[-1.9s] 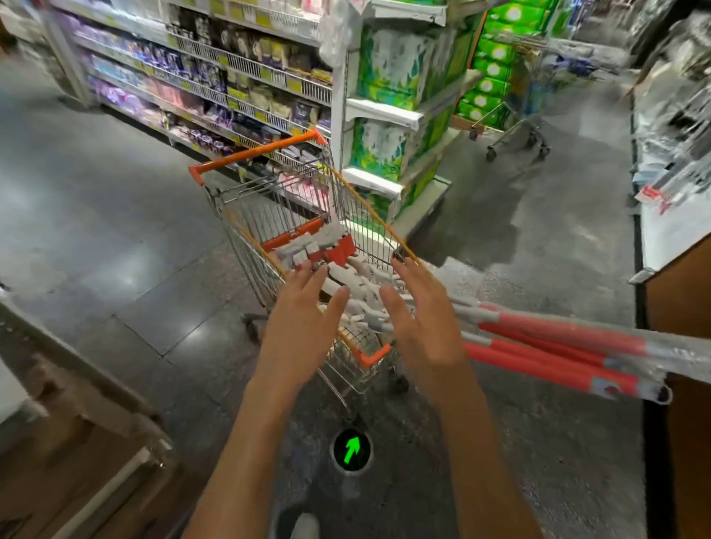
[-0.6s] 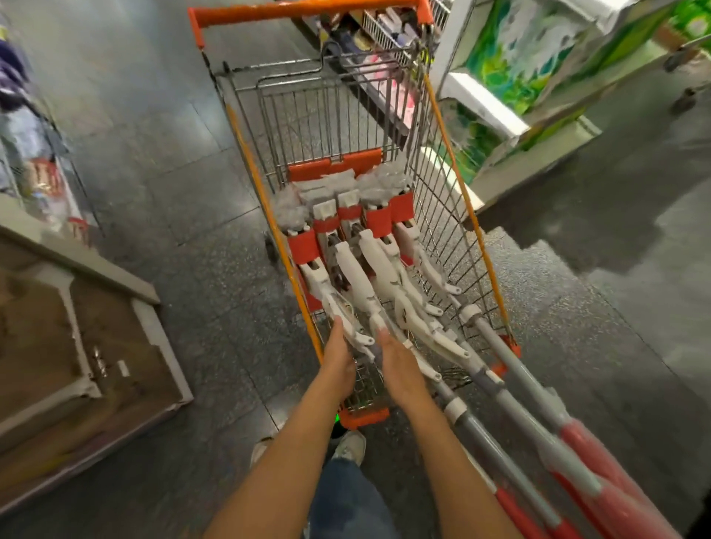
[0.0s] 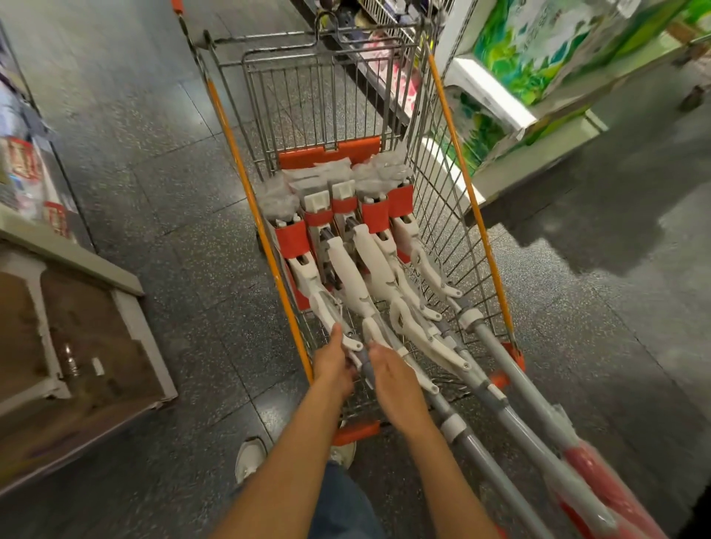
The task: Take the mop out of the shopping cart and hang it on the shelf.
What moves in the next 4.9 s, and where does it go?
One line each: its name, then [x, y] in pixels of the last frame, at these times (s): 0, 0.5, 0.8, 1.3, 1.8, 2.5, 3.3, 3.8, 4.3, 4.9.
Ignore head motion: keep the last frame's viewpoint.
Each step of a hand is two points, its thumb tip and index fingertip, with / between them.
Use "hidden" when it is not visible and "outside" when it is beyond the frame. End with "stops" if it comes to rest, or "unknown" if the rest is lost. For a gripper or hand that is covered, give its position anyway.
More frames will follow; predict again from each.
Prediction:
sponge mop with narrow white neck: [330, 313] [337, 309] [349, 292] [391, 223] [234, 192] hidden hidden hidden hidden hidden
left hand: [345, 324]/[357, 337] [362, 321]/[370, 329] [376, 308]/[381, 313] [426, 231]/[422, 226] [309, 330]/[326, 210] unknown
right hand: [373, 349]/[364, 349] [387, 352]/[383, 351] [406, 347]/[405, 364] [457, 339]/[467, 320] [338, 532]/[398, 475] unknown

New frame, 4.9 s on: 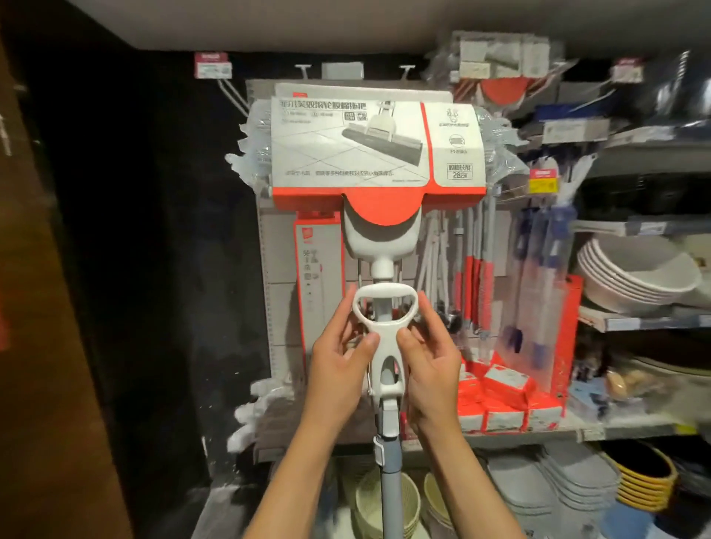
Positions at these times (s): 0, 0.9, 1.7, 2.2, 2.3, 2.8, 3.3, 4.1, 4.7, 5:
sponge mop with narrow white neck: [387, 339] [540, 220] [531, 160] [550, 136] [556, 131] [553, 120] [536, 118] [523, 134] stops
left hand: [371, 337]/[356, 286] [527, 225]/[520, 183] [520, 161]/[513, 127] [533, 137]/[529, 107] [536, 132]/[532, 103] [530, 121]/[533, 93] [519, 117]/[513, 91] [506, 137]/[504, 111] [503, 138]/[497, 116] [505, 135]/[498, 116]
right hand: [397, 331]/[415, 295] [545, 214]/[558, 186] [535, 154]/[547, 132] [546, 131]/[558, 110] [548, 125]/[560, 106] [540, 113]/[547, 95] [527, 112]/[534, 96] [517, 131]/[523, 114] [512, 133]/[520, 118] [515, 137]/[521, 119]

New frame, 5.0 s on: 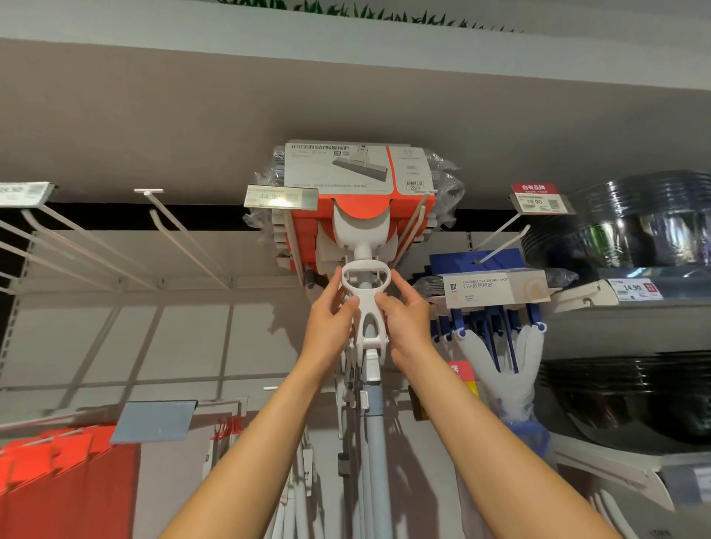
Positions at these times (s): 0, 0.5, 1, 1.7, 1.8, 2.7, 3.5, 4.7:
sponge mop with narrow white neck: [368, 300] [370, 304] outside outside outside hidden hidden hidden
left hand: [355, 298]/[342, 267] [351, 299]/[352, 274] [337, 442]/[302, 382] outside unknown
right hand: [375, 301]/[383, 272] [392, 305]/[403, 279] [396, 427]/[403, 369] outside outside unknown

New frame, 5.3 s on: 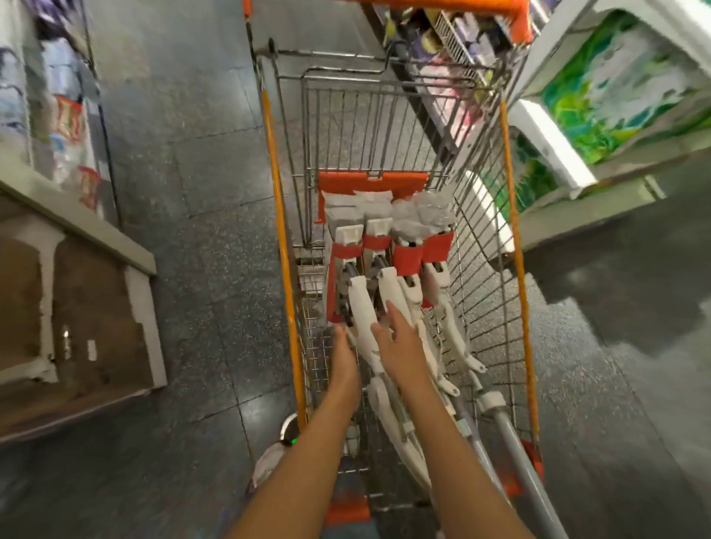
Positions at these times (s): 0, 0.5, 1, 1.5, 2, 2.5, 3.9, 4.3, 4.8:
sponge mop with Y-shaped white neck: [379, 383] [379, 386] [390, 363] [427, 384] outside hidden hidden hidden hidden
left hand: [339, 320]/[364, 325] [347, 326]/[371, 328] [367, 293]/[362, 280] [406, 267]/[415, 260] [631, 455]/[579, 371] unknown
right hand: [375, 321]/[387, 299] [359, 317]/[364, 295] [388, 275]/[400, 245] [467, 247]/[480, 202] unknown

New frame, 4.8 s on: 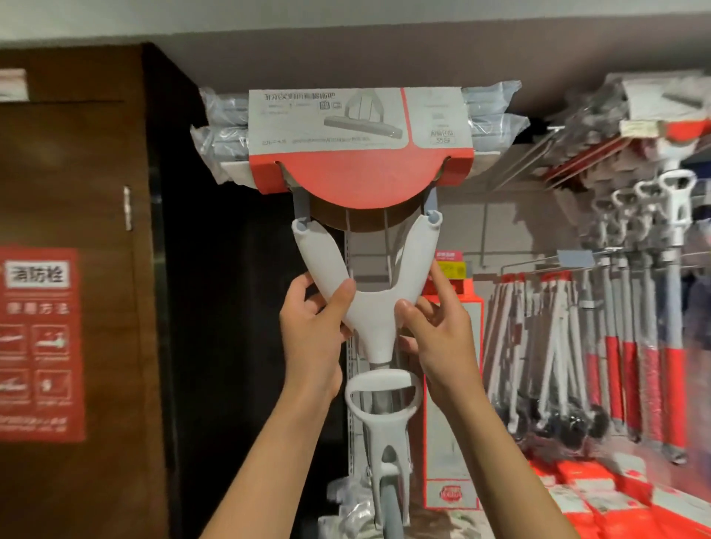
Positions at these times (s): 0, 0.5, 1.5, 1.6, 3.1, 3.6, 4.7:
sponge mop with Y-shaped white neck: [382, 387] [456, 307] [445, 234] [434, 230] [398, 201] [399, 207] [390, 240]
left hand: [350, 282]/[328, 266] [439, 233]/[421, 208] [438, 187]/[410, 158] [427, 184]/[399, 156] [390, 166]/[368, 144] [392, 176]/[372, 159] [381, 220]/[383, 218]
right hand: [395, 303]/[419, 253] [473, 237]/[499, 202] [461, 183]/[484, 151] [450, 179]/[471, 149] [407, 164]/[425, 142] [408, 176]/[422, 154] [395, 215]/[403, 204]

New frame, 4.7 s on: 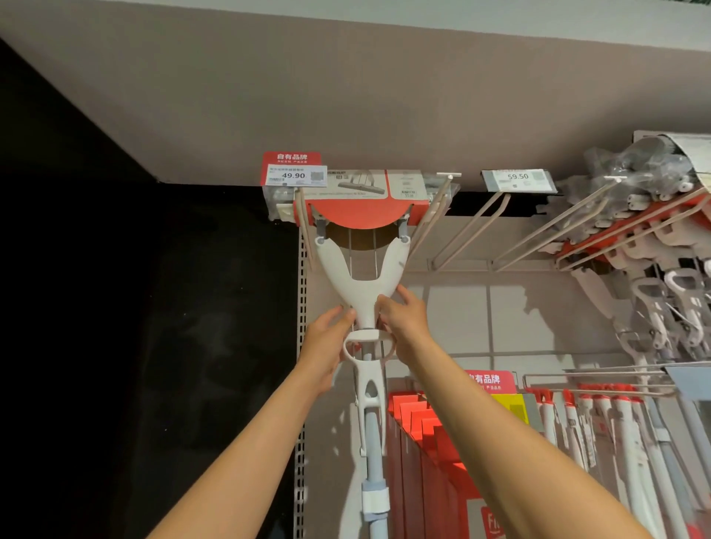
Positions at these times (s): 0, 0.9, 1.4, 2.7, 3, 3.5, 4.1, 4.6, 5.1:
sponge mop with Y-shaped white neck: [368, 346] [373, 352] [369, 343] [353, 361] [353, 361] [353, 361] [353, 361] hidden hidden
left hand: [354, 312]/[356, 308] [363, 412]/[367, 415] [363, 401]/[364, 395] [327, 398]/[345, 407] [310, 402]/[328, 406] [264, 486]/[290, 470] unknown
right hand: [375, 303]/[385, 286] [376, 395]/[365, 396] [371, 381]/[369, 380] [367, 399]/[356, 404] [361, 409]/[350, 408] [343, 468]/[329, 443] unknown

